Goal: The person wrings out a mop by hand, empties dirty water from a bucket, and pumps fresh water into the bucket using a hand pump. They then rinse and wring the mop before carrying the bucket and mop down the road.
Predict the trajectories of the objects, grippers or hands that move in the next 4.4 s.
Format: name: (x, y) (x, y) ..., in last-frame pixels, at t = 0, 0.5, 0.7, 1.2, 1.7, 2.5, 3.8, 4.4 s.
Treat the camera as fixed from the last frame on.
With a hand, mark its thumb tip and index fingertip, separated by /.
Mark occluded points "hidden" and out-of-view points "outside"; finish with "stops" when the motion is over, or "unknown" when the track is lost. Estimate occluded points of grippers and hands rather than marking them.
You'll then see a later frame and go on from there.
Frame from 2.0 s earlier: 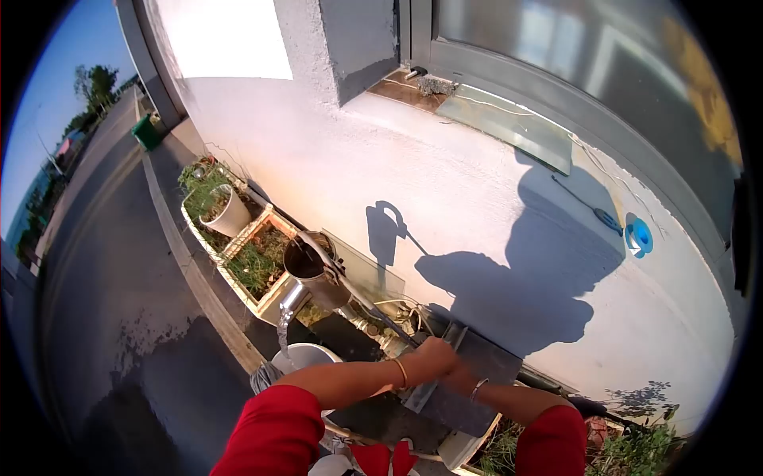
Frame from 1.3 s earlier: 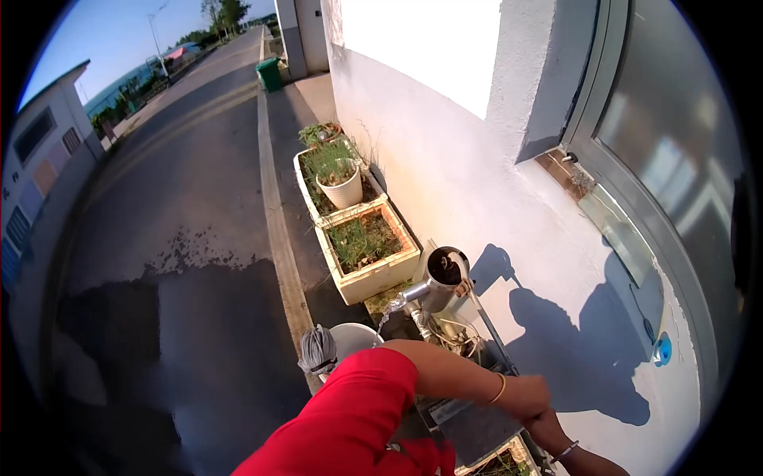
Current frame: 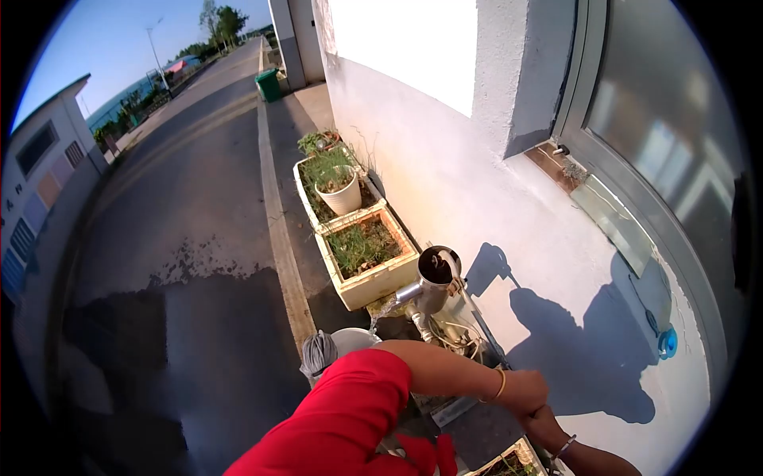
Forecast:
metal pump handle: (482, 324) (464, 323) (482, 326) (485, 329) (462, 320) (484, 324) (482, 326) (478, 332)
left hand: (523, 407)/(522, 400) (489, 385)/(486, 386) (505, 398)/(505, 395) (526, 405)/(525, 400) (491, 387)/(489, 387) (532, 401)/(530, 396) (524, 404)/(524, 400) (496, 399)/(495, 395)
right hand: (518, 407)/(517, 409) (474, 393)/(475, 385) (497, 403)/(499, 396) (519, 411)/(516, 404) (480, 385)/(479, 379) (525, 408)/(524, 407) (520, 408)/(516, 402) (486, 397)/(487, 395)

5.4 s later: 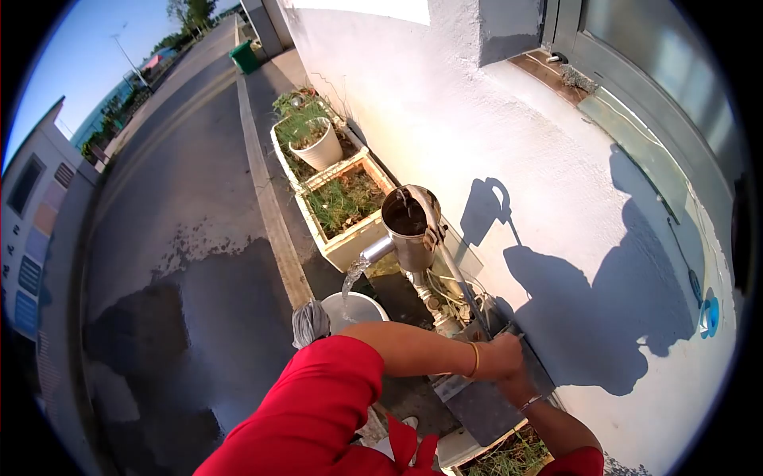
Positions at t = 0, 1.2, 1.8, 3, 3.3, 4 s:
metal pump handle: (464, 286) (455, 286) (477, 300) (469, 291) (474, 298) (448, 293)
left hand: (501, 363)/(501, 360) (508, 369)/(506, 366) (548, 421)/(547, 414) (505, 388)/(501, 384) (526, 414)/(522, 404) (489, 367)/(488, 366)
right hand: (493, 364)/(492, 354) (503, 369)/(501, 360) (543, 433)/(548, 432) (497, 395)/(501, 394) (524, 417)/(526, 415) (487, 367)/(487, 363)

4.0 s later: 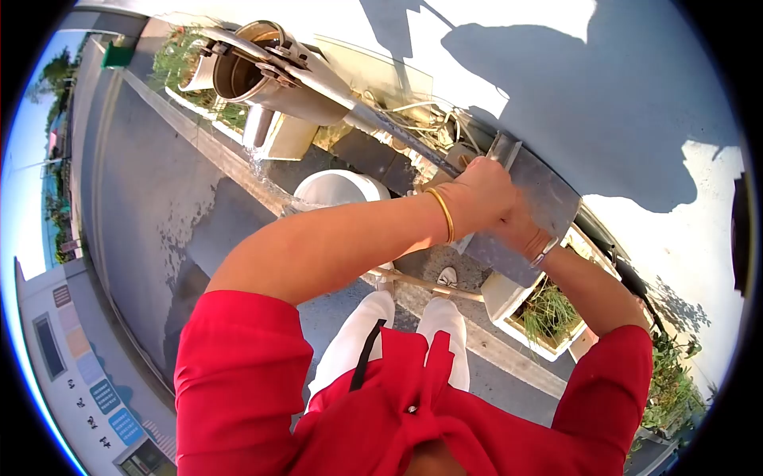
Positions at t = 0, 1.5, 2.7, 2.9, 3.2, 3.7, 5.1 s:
metal pump handle: (387, 127) (382, 120) (386, 128) (389, 120) (347, 131) (393, 120) (386, 120)
left hand: (489, 204)/(486, 202) (473, 215)/(467, 214) (485, 200)/(481, 194) (480, 220)/(474, 216) (574, 340)/(571, 319) (551, 231)/(542, 225) (533, 228)/(525, 225)
right hand: (485, 205)/(484, 200) (470, 215)/(471, 208) (479, 204)/(475, 196) (476, 236)/(479, 229) (571, 388)/(580, 368) (556, 246)/(550, 241) (534, 238)/(527, 232)

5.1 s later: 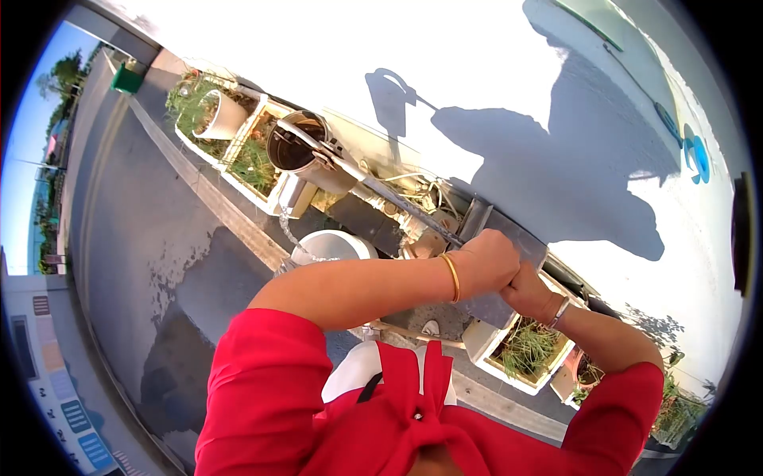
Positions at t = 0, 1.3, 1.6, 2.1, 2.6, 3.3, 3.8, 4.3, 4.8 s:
metal pump handle: (389, 195) (394, 197) (382, 197) (393, 214) (396, 197) (376, 184) (392, 199) (385, 194) (395, 205)
left hand: (496, 271)/(489, 269) (507, 268)/(500, 266) (464, 257)/(460, 254) (490, 311)/(486, 302) (512, 275)/(503, 271) (448, 273)/(442, 269) (513, 300)/(506, 288) (477, 246)/(473, 244) (472, 307)/(468, 298)
right hand: (497, 278)/(492, 275) (511, 279)/(512, 279) (459, 260)/(459, 257) (483, 345)/(492, 333) (508, 287)/(505, 284) (442, 278)/(443, 270) (511, 310)/(519, 302) (475, 252)/(473, 248) (468, 310)/(471, 298)

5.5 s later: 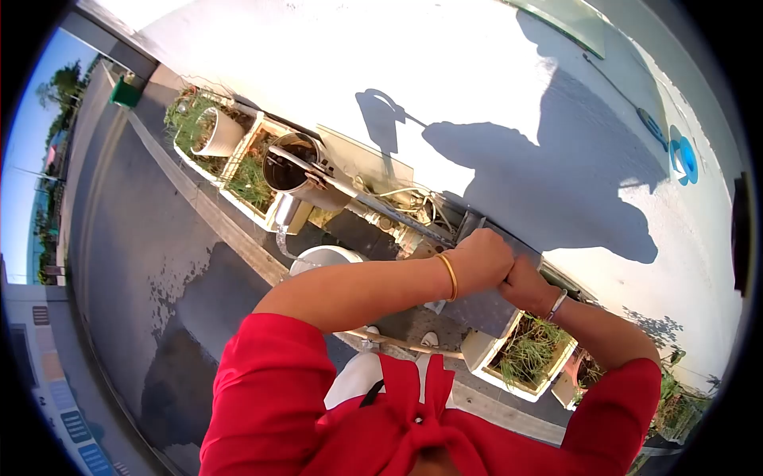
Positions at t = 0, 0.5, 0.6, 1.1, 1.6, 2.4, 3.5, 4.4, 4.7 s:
metal pump handle: (384, 209) (380, 206) (379, 214) (384, 215) (375, 210) (384, 224) (374, 229) (371, 209) (384, 209)
left hand: (493, 266)/(487, 265) (448, 277)/(444, 272) (448, 292)/(444, 285) (508, 301)/(501, 293) (464, 263)/(460, 262) (496, 314)/(491, 308) (483, 326)/(482, 317) (439, 264)/(435, 263) (464, 298)/(457, 294)
right hand: (494, 276)/(495, 275) (442, 288)/(442, 282) (441, 298)/(442, 288) (513, 318)/(513, 308) (467, 269)/(466, 264) (494, 327)/(500, 317) (479, 358)/(489, 357) (434, 264)/(432, 257) (461, 306)/(467, 305)

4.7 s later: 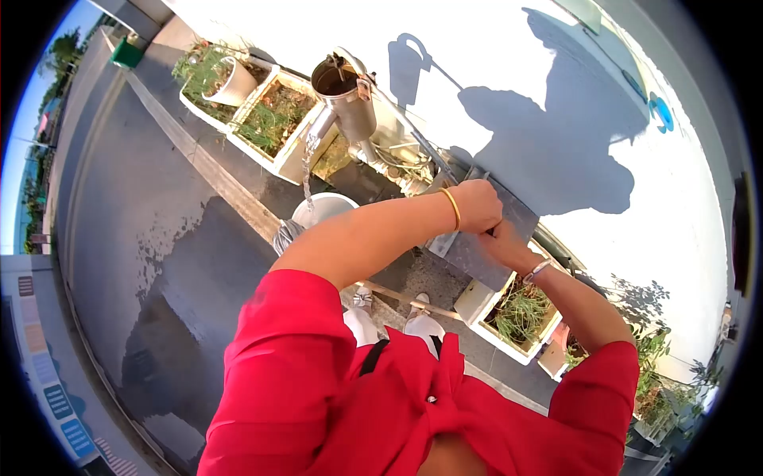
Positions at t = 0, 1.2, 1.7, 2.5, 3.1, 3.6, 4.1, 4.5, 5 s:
metal pump handle: (415, 131) (405, 135) (457, 128) (571, 159) (507, 119) (442, 139) (428, 111) (433, 126) (408, 141)
left hand: (483, 215)/(476, 211) (469, 204)/(462, 203) (374, 248)/(378, 235) (349, 206)/(340, 204) (344, 210)/(348, 202) (391, 199)/(385, 194) (540, 189)/(537, 181) (524, 186)/(517, 184) (471, 201)/(469, 197)
right hand: (479, 225)/(482, 228) (464, 217)/(465, 217) (477, 205)/(491, 221) (548, 190)/(546, 212) (483, 187)/(492, 206) (467, 206)/(479, 222) (551, 214)/(555, 216) (530, 198)/(532, 202) (469, 207)/(470, 204)

